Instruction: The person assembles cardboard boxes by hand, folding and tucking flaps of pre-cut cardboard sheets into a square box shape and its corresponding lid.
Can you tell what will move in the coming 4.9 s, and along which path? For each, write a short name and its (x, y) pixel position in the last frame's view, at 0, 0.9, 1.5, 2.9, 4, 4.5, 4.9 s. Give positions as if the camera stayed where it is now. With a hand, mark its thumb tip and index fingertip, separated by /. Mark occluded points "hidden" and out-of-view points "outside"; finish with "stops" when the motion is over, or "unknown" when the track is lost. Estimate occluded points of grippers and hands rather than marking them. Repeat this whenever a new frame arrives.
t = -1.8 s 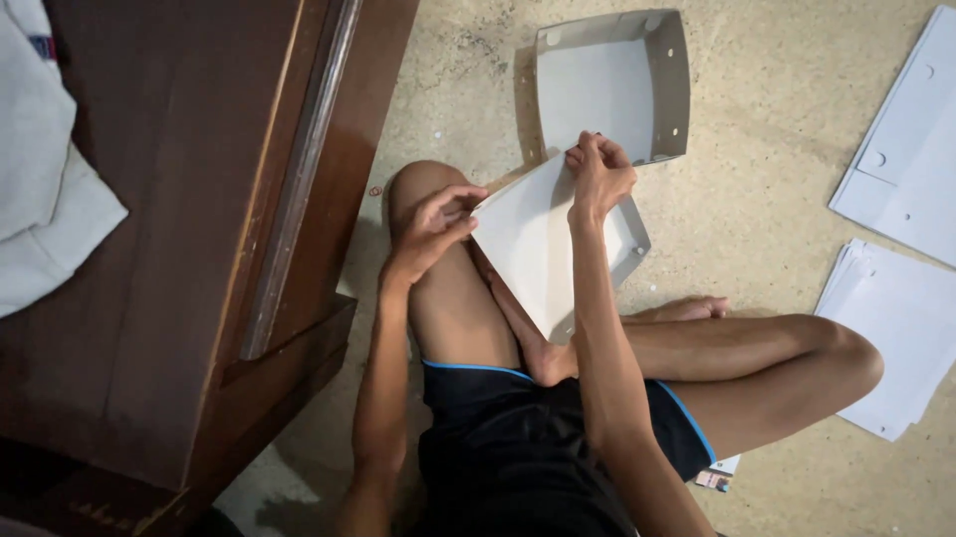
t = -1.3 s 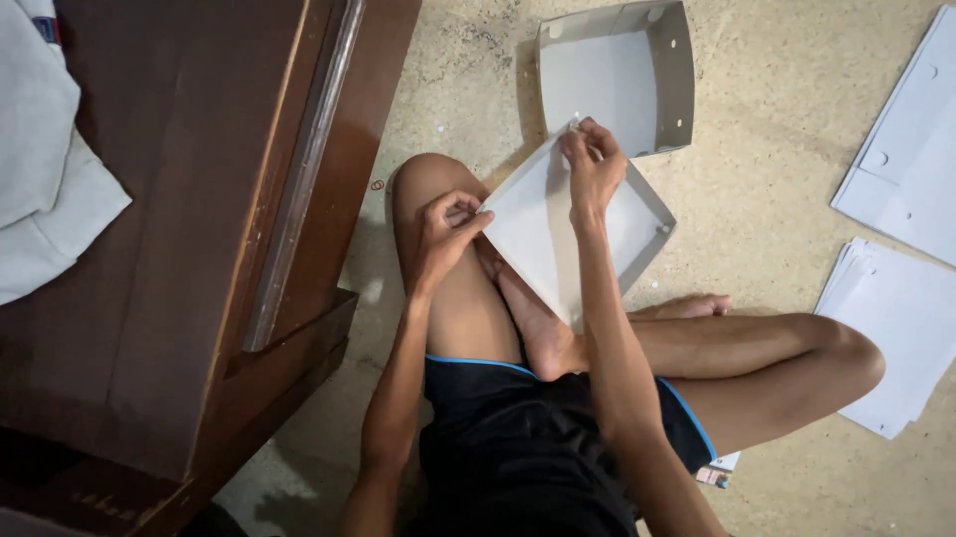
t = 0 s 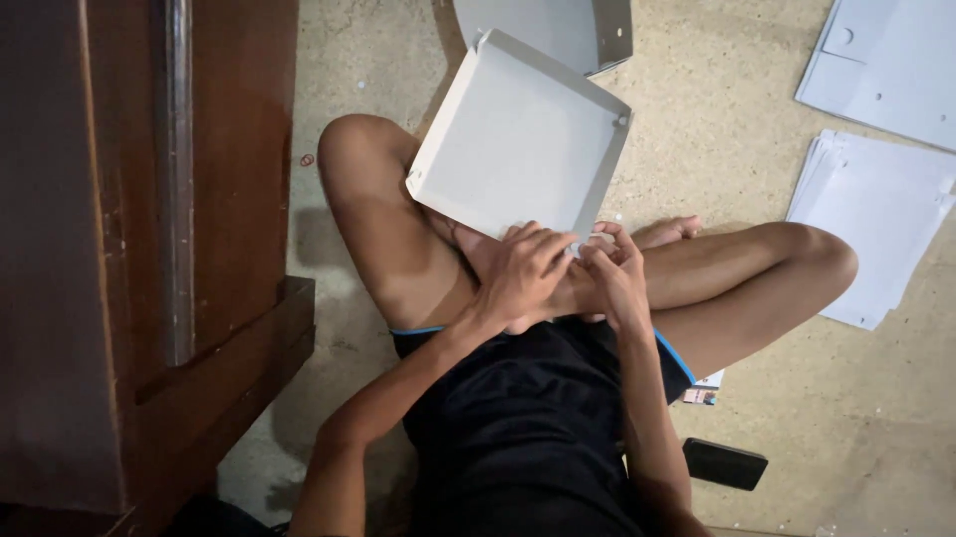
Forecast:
shallow white cardboard lid: (518, 146) (523, 140) (523, 141) (523, 144) (529, 147) (529, 141) (594, 70)
left hand: (573, 256)/(581, 240) (570, 247)/(579, 239) (569, 258)/(569, 235) (503, 33)/(499, 23) (509, 42)/(504, 33) (497, 25)/(502, 17) outside
right hand: (583, 249)/(591, 231) (576, 240)/(591, 238) (571, 248)/(568, 240) (631, 145)/(623, 142) (627, 146)/(620, 143) (648, 132)/(651, 125) (729, 85)/(727, 86)

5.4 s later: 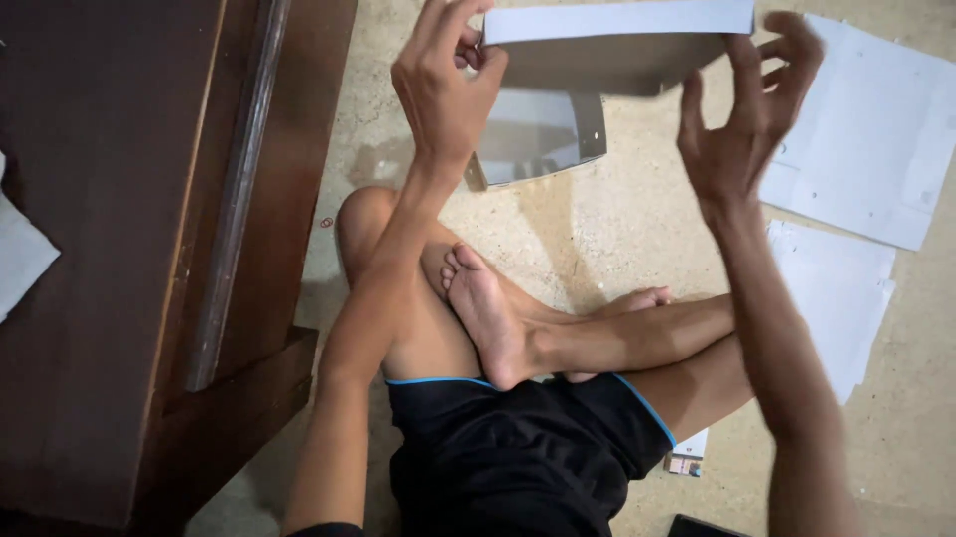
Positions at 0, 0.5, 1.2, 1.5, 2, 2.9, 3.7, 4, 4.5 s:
shallow white cardboard lid: (615, 48) (537, 37) (531, 92) (527, 97) (527, 105) (520, 101) outside outside outside
deep cardboard box base with holes: (538, 131) (538, 131) (538, 131) (538, 131) (538, 131) (528, 167) (452, 68) (440, 62) (430, 58)
left hand: (474, 49)/(490, 11) (468, 96)/(470, 90) (487, 160)/(486, 156) (487, 164)/(470, 153) (494, 178)/(475, 164) (485, 181)/(466, 139) (412, 38)/(376, 13) (405, 27)/(357, 16) (413, 73)/(365, 69)
right hand: (702, 69)/(721, 42) (646, 87)/(624, 89) (620, 133)/(609, 134) (607, 126)/(607, 137) (604, 140)/(604, 148) (596, 132)/(597, 116) (495, 62)/(516, 42) (474, 53)/(499, 24) (480, 136)/(472, 103)

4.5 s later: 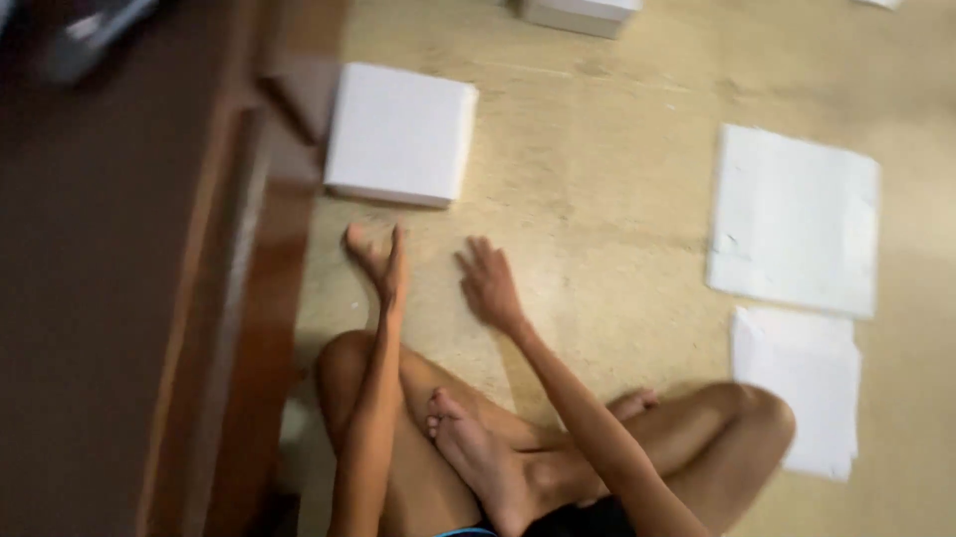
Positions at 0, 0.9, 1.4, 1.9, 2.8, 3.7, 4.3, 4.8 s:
pre-cut cardboard sheet, white and grey: (795, 219) (795, 219) (795, 219) (825, 244) (921, 247) (714, 280) (562, 318) (575, 296)
left hand: (399, 231)/(352, 229) (627, 363)/(637, 332) (768, 367)/(787, 315) (747, 307)/(755, 297) (910, 219)/(898, 220) (746, 142)/(716, 164) (476, 368)/(434, 333) (481, 372)/(474, 350)
right hand: (465, 280)/(457, 253) (664, 384)/(656, 367) (658, 390)/(655, 400) (666, 358)/(656, 362) (674, 350)/(666, 346) (815, 394)/(751, 348) (604, 403)/(617, 393) (612, 396)/(626, 361)

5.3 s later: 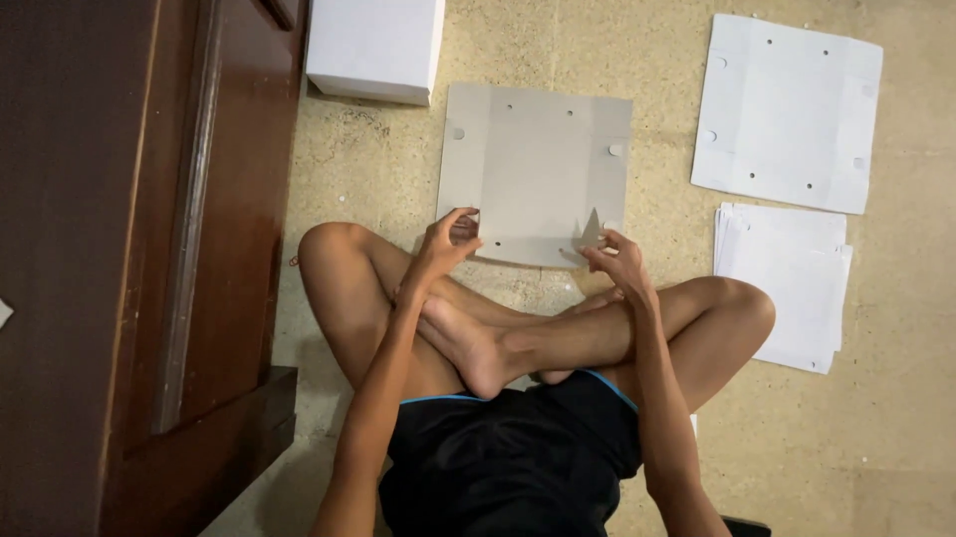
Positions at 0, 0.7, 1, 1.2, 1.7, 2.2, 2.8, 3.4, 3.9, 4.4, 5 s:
left hand: (482, 245)/(479, 214) (484, 206)/(473, 200) (483, 206)/(467, 189) (486, 207)/(475, 197) (473, 213)/(460, 194) (478, 217)/(463, 196) (482, 219)/(468, 200) (483, 211)/(474, 199) (488, 217)/(476, 204) (471, 221)/(462, 201) (471, 222)/(463, 187)
right hand: (583, 250)/(590, 236) (601, 212)/(597, 212) (586, 219)/(618, 188) (489, 246)/(505, 211) (487, 218)/(492, 207) (493, 217)/(491, 210) (486, 216)/(488, 211) (485, 213)/(483, 212) (491, 222)/(485, 224) (556, 191)/(548, 186) (600, 237)/(620, 225)

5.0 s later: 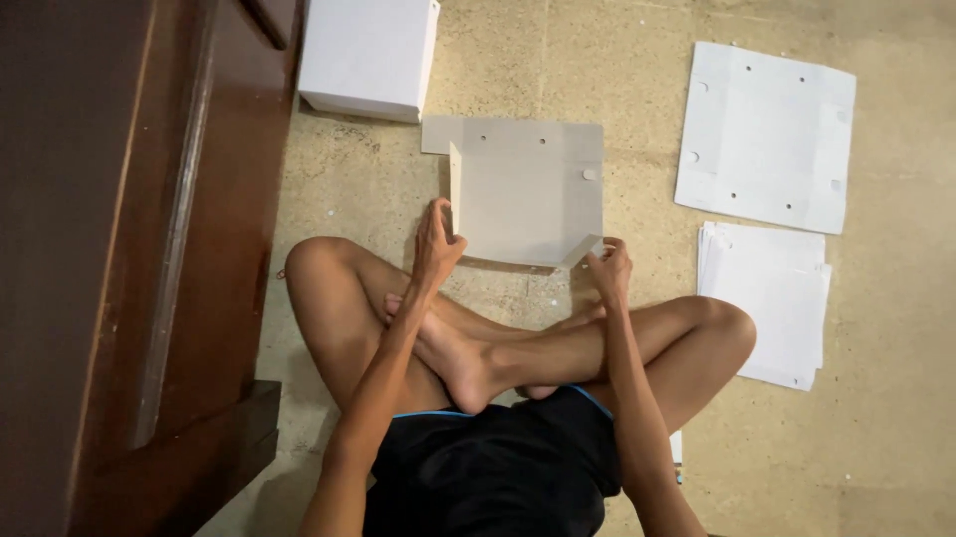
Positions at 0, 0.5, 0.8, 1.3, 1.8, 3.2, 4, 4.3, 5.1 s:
pre-cut cardboard sheet, white and grey: (521, 191) (516, 193) (513, 197) (512, 199) (508, 204) (504, 206) (499, 205) (499, 203) (502, 215)
left hand: (455, 238)/(448, 204) (566, 255)/(569, 226) (555, 262)/(565, 241) (552, 272)/(555, 256) (555, 280)/(556, 259) (553, 282)/(556, 266) (548, 277)/(551, 259) (544, 278)/(544, 256) (551, 285)/(548, 263)
right hand: (584, 254)/(603, 242) (574, 254)/(591, 235) (560, 266)/(570, 251) (552, 267)/(564, 260) (549, 273)/(558, 260) (547, 276)/(553, 262) (551, 274)/(560, 262) (551, 274)/(561, 267) (547, 279)/(556, 272)

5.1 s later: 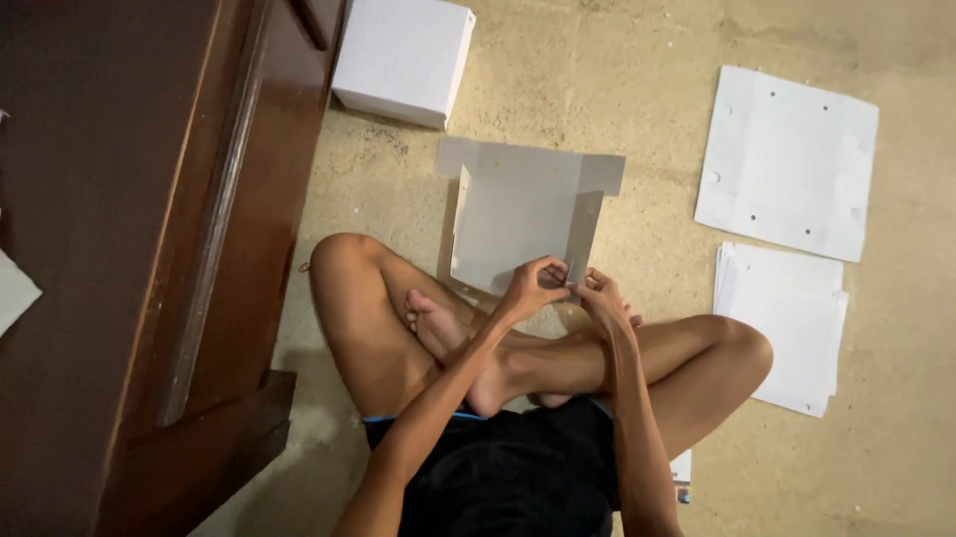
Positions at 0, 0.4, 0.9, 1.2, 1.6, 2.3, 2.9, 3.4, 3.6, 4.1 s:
left hand: (570, 293)/(568, 271) (561, 287)/(568, 274) (562, 284)/(569, 268) (565, 283)/(568, 266) (567, 289)/(571, 272) (571, 301)/(566, 280) (532, 310)/(551, 298) (513, 296)/(543, 281) (529, 293)/(533, 305) (547, 308)/(513, 303)
right hand: (566, 287)/(575, 281) (565, 286)/(572, 283) (565, 282)/(573, 276) (561, 278)/(568, 273) (567, 288)/(575, 280) (570, 284)/(564, 284) (620, 256)/(645, 248) (575, 297)/(572, 284) (575, 312)/(564, 303) (542, 310)/(548, 320)

